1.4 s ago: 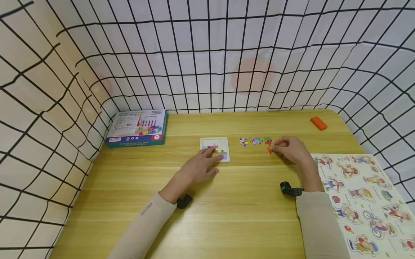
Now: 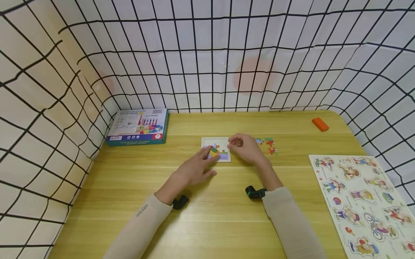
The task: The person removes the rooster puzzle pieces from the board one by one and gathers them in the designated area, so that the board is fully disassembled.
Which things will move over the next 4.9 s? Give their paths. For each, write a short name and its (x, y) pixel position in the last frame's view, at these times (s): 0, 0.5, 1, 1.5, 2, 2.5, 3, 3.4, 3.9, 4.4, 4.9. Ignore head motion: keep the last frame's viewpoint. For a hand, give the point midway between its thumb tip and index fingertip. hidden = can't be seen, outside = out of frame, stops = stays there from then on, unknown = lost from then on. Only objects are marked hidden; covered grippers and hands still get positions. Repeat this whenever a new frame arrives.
green and blue puzzle piece: (216, 149) (216, 149) (216, 149) (216, 149) (216, 149) (216, 148) (217, 147) (221, 148) (232, 147) (245, 145) (258, 147)
right hand: (231, 144) (225, 145) (223, 146) (221, 147) (221, 147) (220, 146) (222, 144) (227, 144) (237, 144) (251, 143) (264, 145)

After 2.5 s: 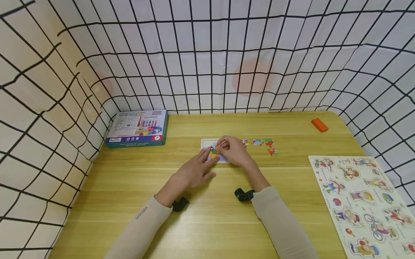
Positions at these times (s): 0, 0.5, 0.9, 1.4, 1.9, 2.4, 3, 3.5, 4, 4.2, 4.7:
green and blue puzzle piece: (215, 150) (216, 148) (221, 149) (231, 148) (245, 146) (258, 148) (258, 149) stops
right hand: (220, 147) (222, 146) (226, 145) (236, 145) (251, 144) (263, 146) (263, 149) (264, 150) (266, 146) (266, 145) (254, 143)

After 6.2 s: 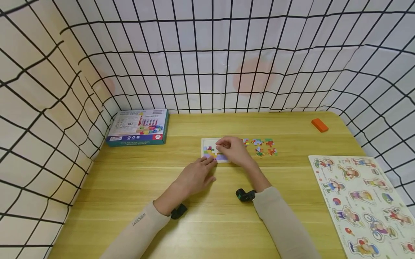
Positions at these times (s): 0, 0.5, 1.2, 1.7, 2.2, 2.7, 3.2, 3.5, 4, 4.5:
blue, maroon and yellow puzzle piece: (209, 149) (209, 149) (209, 149) (209, 149) (209, 149) (210, 148) (218, 147) (226, 144) (239, 145) (245, 147)
right hand: (219, 146) (215, 147) (216, 147) (215, 147) (215, 148) (215, 146) (223, 144) (231, 141) (245, 142) (251, 145)

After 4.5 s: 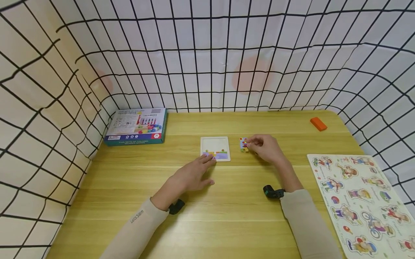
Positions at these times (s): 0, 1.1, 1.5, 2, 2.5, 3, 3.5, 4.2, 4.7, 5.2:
right hand: (249, 144) (251, 148) (251, 148) (253, 144) (244, 144) (230, 146) (224, 151) stops

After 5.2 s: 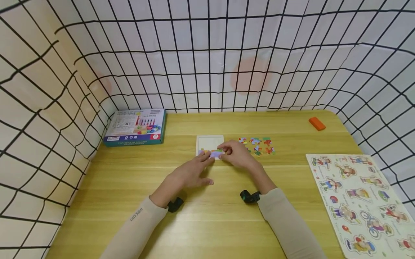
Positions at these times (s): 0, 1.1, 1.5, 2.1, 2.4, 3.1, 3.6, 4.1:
purple corner puzzle piece with green tab: (217, 153) (217, 153) (218, 151) (237, 147) (251, 147) (271, 155) (274, 162) (274, 163)
right hand: (221, 152) (220, 151) (223, 149) (242, 145) (256, 145) (275, 153) (277, 160) (277, 161)

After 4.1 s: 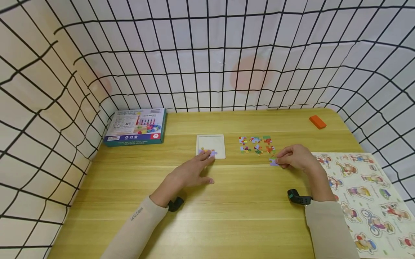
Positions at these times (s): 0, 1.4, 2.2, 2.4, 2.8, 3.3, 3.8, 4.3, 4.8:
yellow and purple puzzle piece: (212, 153) (212, 153) (212, 153) (212, 153) (212, 153) (212, 153) (210, 153) (211, 151) (222, 150)
right hand: (277, 160) (229, 148) (218, 151) (217, 152) (216, 152) (215, 153) (216, 152) (218, 150) (228, 148)

